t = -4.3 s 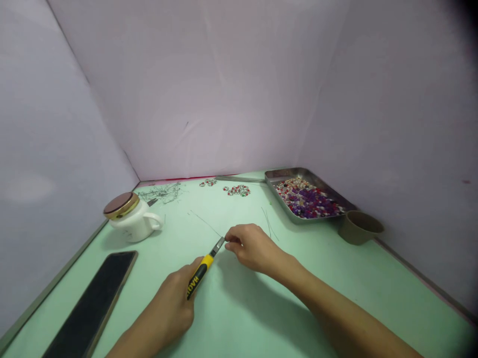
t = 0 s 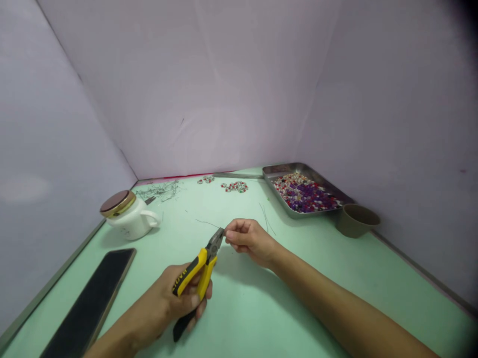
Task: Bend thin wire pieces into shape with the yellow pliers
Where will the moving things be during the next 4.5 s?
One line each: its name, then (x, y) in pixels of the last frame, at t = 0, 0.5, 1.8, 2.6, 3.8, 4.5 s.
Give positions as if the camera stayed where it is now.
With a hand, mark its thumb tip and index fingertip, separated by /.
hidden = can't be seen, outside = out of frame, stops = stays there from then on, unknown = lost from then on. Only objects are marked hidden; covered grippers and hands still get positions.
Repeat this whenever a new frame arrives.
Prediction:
left hand: (209, 296)/(213, 287) (186, 288)/(207, 255) (190, 287)/(210, 255) (209, 292)/(216, 276) (211, 292)/(213, 282) (212, 286)/(212, 282)

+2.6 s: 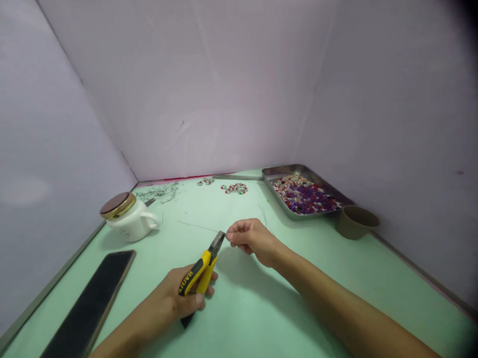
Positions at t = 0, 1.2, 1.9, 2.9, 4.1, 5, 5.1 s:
left hand: (208, 294)/(216, 278) (210, 294)/(212, 284) (211, 289)/(211, 284) (200, 285)/(212, 253) (187, 288)/(205, 248) (196, 285)/(206, 249) (190, 289)/(204, 247)

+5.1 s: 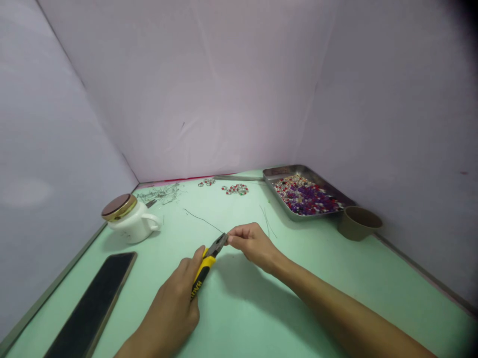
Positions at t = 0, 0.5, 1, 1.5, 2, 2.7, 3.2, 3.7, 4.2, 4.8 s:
left hand: (191, 291)/(205, 249) (208, 296)/(213, 290) (207, 300)/(211, 294) (200, 293)/(214, 272) (210, 304)/(207, 300) (209, 301)/(207, 299) (206, 298)/(214, 282) (196, 295)/(206, 252) (206, 318)/(214, 298) (200, 294)/(210, 258)

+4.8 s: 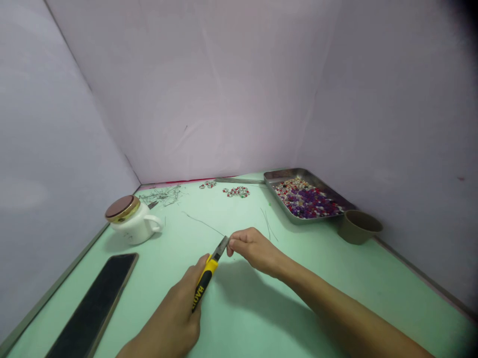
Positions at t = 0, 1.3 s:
left hand: (201, 296)/(211, 260) (210, 290)/(221, 263)

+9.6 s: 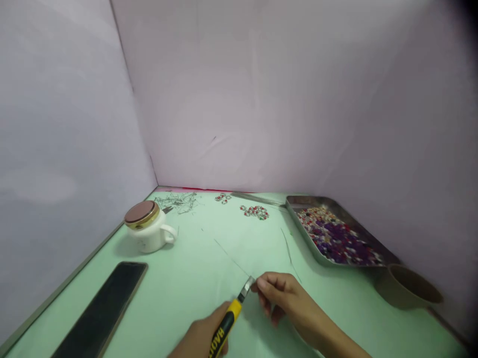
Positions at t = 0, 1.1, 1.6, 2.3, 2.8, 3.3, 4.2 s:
yellow and black pliers: (233, 310) hidden hidden (226, 297) stops
small beaded wire ring: hidden hidden (227, 198) (284, 273) (281, 273) (280, 270) (277, 271)
right hand: (254, 279)/(254, 296) (233, 200)/(230, 199) (226, 199)/(227, 199) (292, 277)/(280, 261) (281, 283)/(276, 261) stops

